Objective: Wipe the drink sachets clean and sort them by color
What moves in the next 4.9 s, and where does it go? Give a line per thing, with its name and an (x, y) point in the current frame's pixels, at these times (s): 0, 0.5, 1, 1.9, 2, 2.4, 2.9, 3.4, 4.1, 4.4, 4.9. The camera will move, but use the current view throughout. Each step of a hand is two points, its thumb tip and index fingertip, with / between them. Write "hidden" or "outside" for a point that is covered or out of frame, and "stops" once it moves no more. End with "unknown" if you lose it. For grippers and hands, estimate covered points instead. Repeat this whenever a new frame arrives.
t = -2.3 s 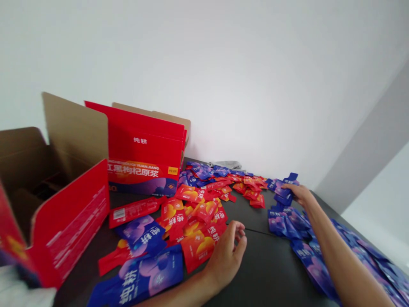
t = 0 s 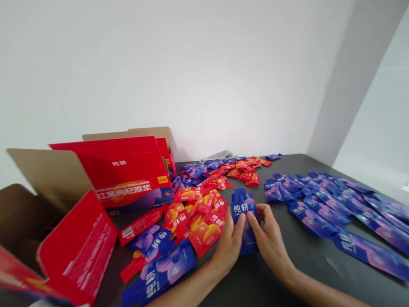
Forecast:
stack of blue sachets: (245, 222) (247, 221) (245, 222) (251, 222) (253, 222) (271, 242) (288, 237) (268, 242) (280, 226) (283, 228) (275, 183)
left hand: (243, 216)/(234, 204) (232, 211)/(230, 203) unknown
right hand: (250, 214)/(251, 211) (253, 212)/(252, 201) (248, 217)/(248, 203) (256, 214)/(251, 204) (258, 210)/(253, 200) (268, 229)/(258, 223) (290, 229)/(281, 223) (263, 232)/(260, 230) (281, 240)/(270, 216) (294, 245)/(281, 223) (269, 187)/(273, 184)

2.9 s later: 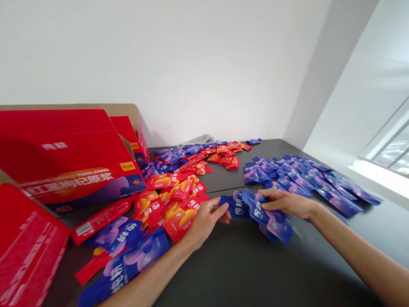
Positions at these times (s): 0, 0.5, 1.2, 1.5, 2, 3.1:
stack of blue sachets: (262, 215) (243, 222) (255, 206) (258, 208) (253, 167) (261, 200)
left hand: (232, 206)/(230, 214) (221, 196)/(227, 203) (215, 196)/(217, 205) (219, 196)/(219, 198) (219, 197)/(218, 194) (222, 199)/(220, 194)
right hand: (264, 208)/(256, 204) (239, 213)/(236, 212) (256, 219)/(247, 198) (267, 221)/(256, 203) (247, 170)/(251, 167) (255, 198)/(253, 185)

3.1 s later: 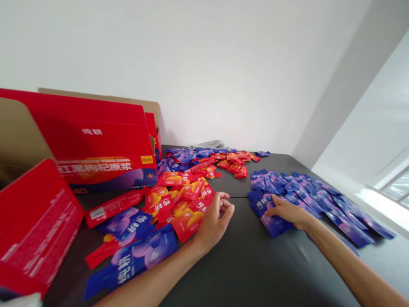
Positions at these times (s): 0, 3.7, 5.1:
stack of blue sachets: (268, 213) hidden (281, 216)
stack of red sachets: hidden (160, 241) (95, 247)
left hand: (233, 206)/(230, 200) (174, 256)/(181, 233) (99, 227)/(102, 222)
right hand: (263, 210)/(261, 197) (156, 234)/(172, 237) (136, 249)/(135, 221)

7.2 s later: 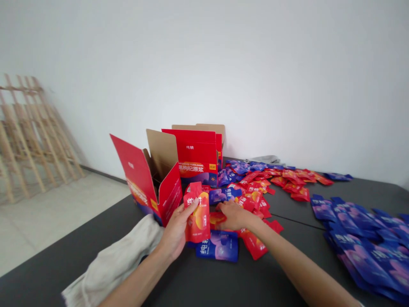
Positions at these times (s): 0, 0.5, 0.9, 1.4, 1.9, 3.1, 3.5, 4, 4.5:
stack of red sachets: (197, 213) (207, 222) (213, 228) (218, 213) (249, 176) hidden hidden hidden hidden
blue sachet: hidden hidden hidden hidden hidden hidden (221, 194) (197, 215) (198, 220)
left hand: (202, 202)/(203, 197) (205, 207)/(205, 198) (209, 212)/(204, 205) (211, 213)/(204, 199) (215, 217)/(215, 209) (215, 217)/(217, 209) (208, 204)/(219, 200) (197, 199)/(205, 198) (199, 202)/(206, 203)
right hand: (219, 230)/(218, 218) (218, 218)/(212, 204) (211, 234)/(210, 210) (227, 209)/(230, 205) (252, 174)/(253, 168) (244, 161)/(248, 161) (233, 191)/(240, 199) (226, 173)/(227, 173) (226, 174)/(229, 172)

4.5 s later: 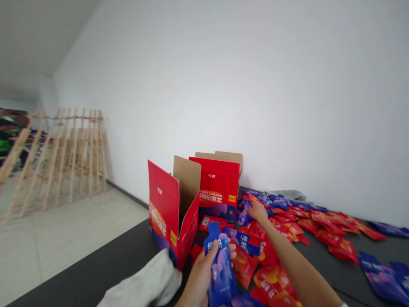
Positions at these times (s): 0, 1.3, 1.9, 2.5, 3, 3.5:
blue sachet: (220, 265) (221, 266) (223, 272) (223, 280) (224, 287) (233, 287)
blue sachet: (245, 211) (245, 212) (249, 206) (248, 289) (231, 289) (236, 291)
left hand: (222, 241)/(228, 243) (225, 244)/(229, 241) (222, 243)/(229, 243) (233, 251)/(242, 256) (244, 280)/(245, 275) (237, 255)/(241, 252)
right hand: (246, 206)/(249, 205) (252, 212)/(252, 217) (252, 199)/(254, 199) (244, 266)/(245, 258) (226, 256)/(230, 248) (231, 243)/(229, 237)

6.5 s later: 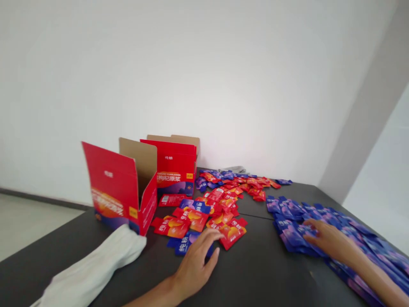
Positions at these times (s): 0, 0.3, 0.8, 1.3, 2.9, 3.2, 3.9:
blue sachet: hidden hidden hidden hidden (196, 227) (198, 226) (203, 235)
blue sachet: hidden hidden (201, 186) (201, 186) hidden (208, 190) (203, 233)
left hand: (217, 251)/(224, 239) (217, 254)/(228, 246) (214, 245)/(223, 235) (211, 242)/(220, 230) (201, 209)/(204, 214) (199, 208)/(205, 212) (214, 227)/(216, 227)

